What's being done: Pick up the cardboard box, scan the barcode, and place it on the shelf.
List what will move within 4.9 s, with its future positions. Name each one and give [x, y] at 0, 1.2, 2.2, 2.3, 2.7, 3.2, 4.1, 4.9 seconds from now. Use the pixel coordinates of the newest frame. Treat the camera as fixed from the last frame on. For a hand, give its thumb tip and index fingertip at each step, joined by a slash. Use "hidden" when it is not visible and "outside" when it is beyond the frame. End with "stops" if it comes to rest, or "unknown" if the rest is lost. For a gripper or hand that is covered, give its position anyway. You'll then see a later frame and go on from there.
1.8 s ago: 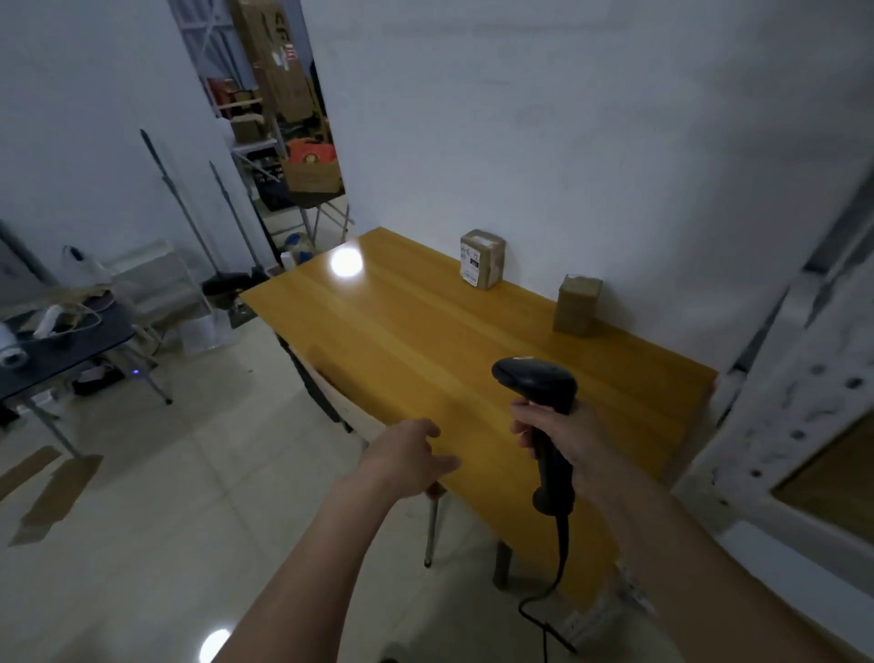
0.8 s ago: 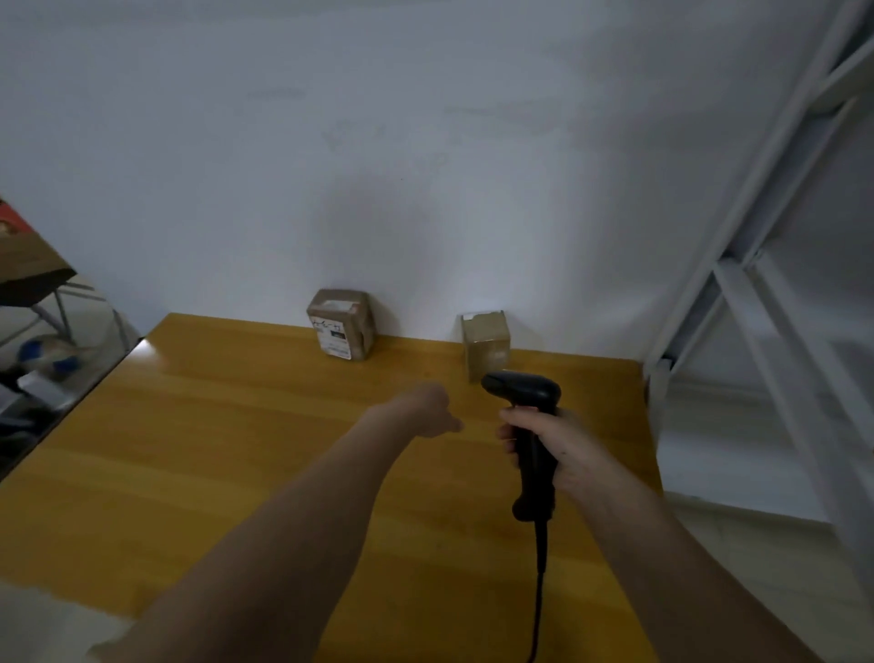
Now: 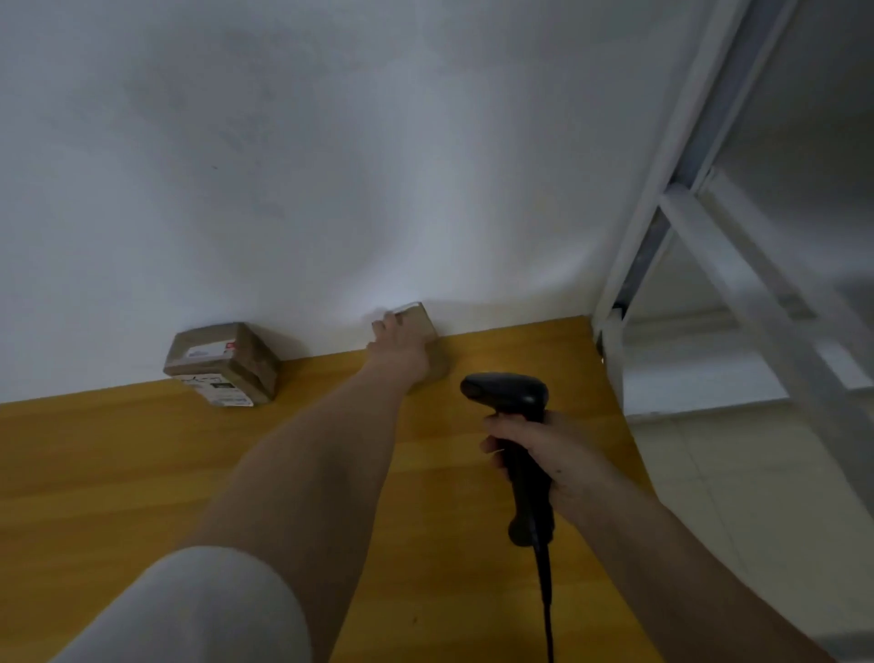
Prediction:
black corded barcode scanner: [519, 440] [505, 451] [444, 476] [430, 494] [373, 590] outside hidden hidden
small cardboard box with 070 label: [418, 339] [436, 342] [377, 394] [366, 389] [345, 391] [366, 434] outside hidden
left hand: [415, 361]/[407, 324] [421, 365]/[470, 316] [386, 455]/[376, 421] [375, 457]/[358, 422] [344, 495]/[331, 427] [345, 576]/[346, 462] unknown
right hand: [479, 426]/[479, 430] [469, 436]/[469, 437] [404, 455]/[402, 461] [388, 472]/[387, 483] [328, 566]/[323, 593] outside unknown

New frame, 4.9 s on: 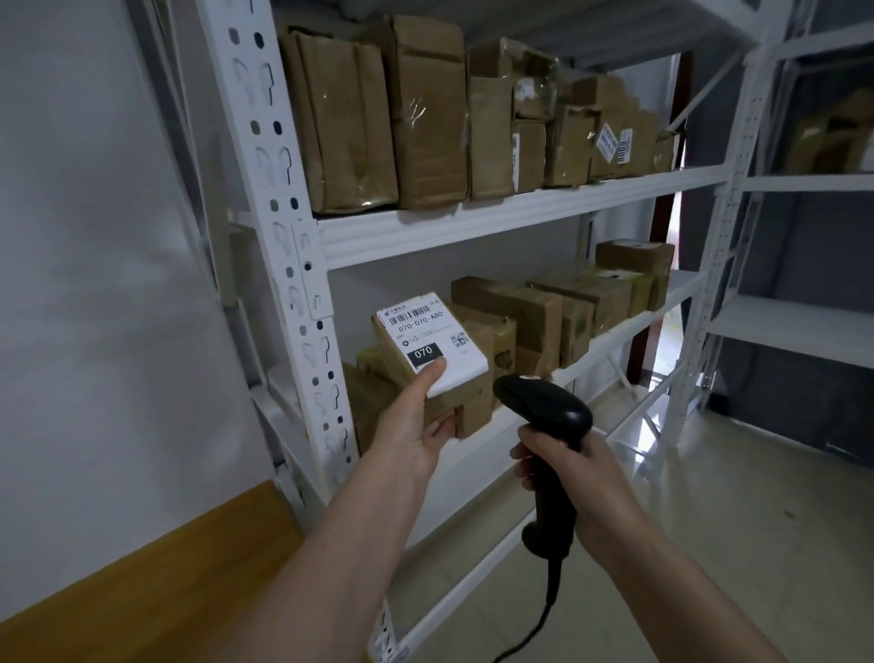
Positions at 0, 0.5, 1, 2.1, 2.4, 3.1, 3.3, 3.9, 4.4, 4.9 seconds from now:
black corded barcode scanner: [550, 448] [497, 371] [493, 358] [59, 635] outside outside outside outside outside outside
small cardboard box with 070 label: [430, 351] [389, 325] [392, 340] hidden hidden hidden hidden hidden hidden hidden
left hand: [453, 366]/[434, 375] [403, 311]/[395, 332] [411, 319]/[399, 351] outside outside outside outside outside outside outside
right hand: [519, 437]/[518, 428] [473, 366]/[470, 363] [468, 350]/[464, 353] outside outside outside outside outside outside outside

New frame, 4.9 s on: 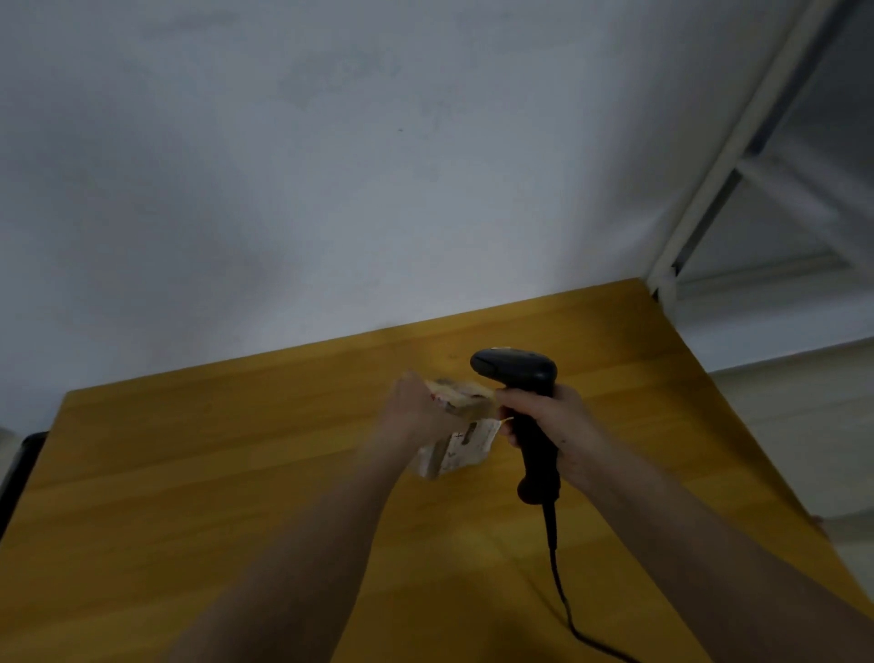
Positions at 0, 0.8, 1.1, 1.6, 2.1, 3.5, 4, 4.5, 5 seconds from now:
black corded barcode scanner: [529, 409] [709, 503] [764, 518] [867, 538] outside hidden hidden hidden hidden
taped cardboard box with 4-3-4 label: [457, 427] [526, 472] [569, 418] [578, 383] [669, 425] outside outside outside hidden
left hand: [466, 423]/[414, 381] [556, 503]/[515, 474] [597, 484]/[565, 438] [610, 463]/[587, 405] [737, 528]/[666, 446] outside unknown
right hand: [491, 398]/[493, 399] [666, 483]/[660, 477] [715, 494]/[709, 481] [796, 515]/[795, 521] outside unknown

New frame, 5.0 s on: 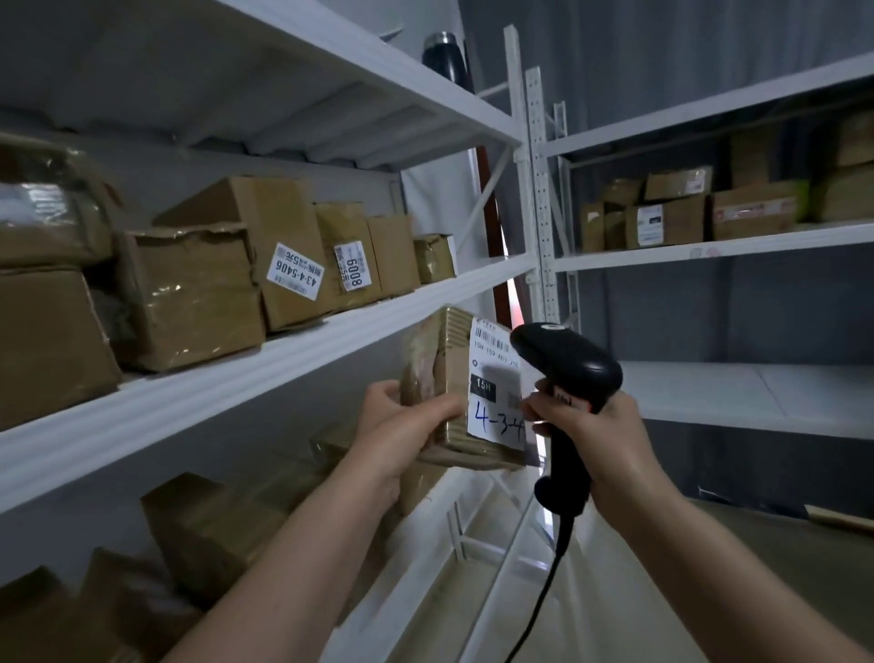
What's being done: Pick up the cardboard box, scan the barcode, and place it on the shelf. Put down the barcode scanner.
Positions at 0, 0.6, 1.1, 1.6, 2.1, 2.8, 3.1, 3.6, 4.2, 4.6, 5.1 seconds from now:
black corded barcode scanner: [569, 399] [564, 255] [518, 247] [491, 259] [509, 265] [483, 407] [441, 532] outside outside outside hidden
taped cardboard box with 4-3-4 label: [467, 390] [511, 239] [488, 235] [463, 247] [460, 248] [460, 248] hidden hidden hidden hidden hidden
left hand: [468, 401]/[423, 383] [523, 224]/[480, 222] [492, 225]/[472, 206] [467, 233]/[453, 212] [470, 228]/[470, 211] [407, 475]/[423, 449] outside outside unknown
right hand: [529, 403]/[532, 384] [541, 257]/[541, 240] [505, 240]/[501, 240] [475, 250]/[478, 252] [495, 259]/[496, 259] [469, 411]/[463, 415] [418, 559]/[420, 549] outside outside unknown

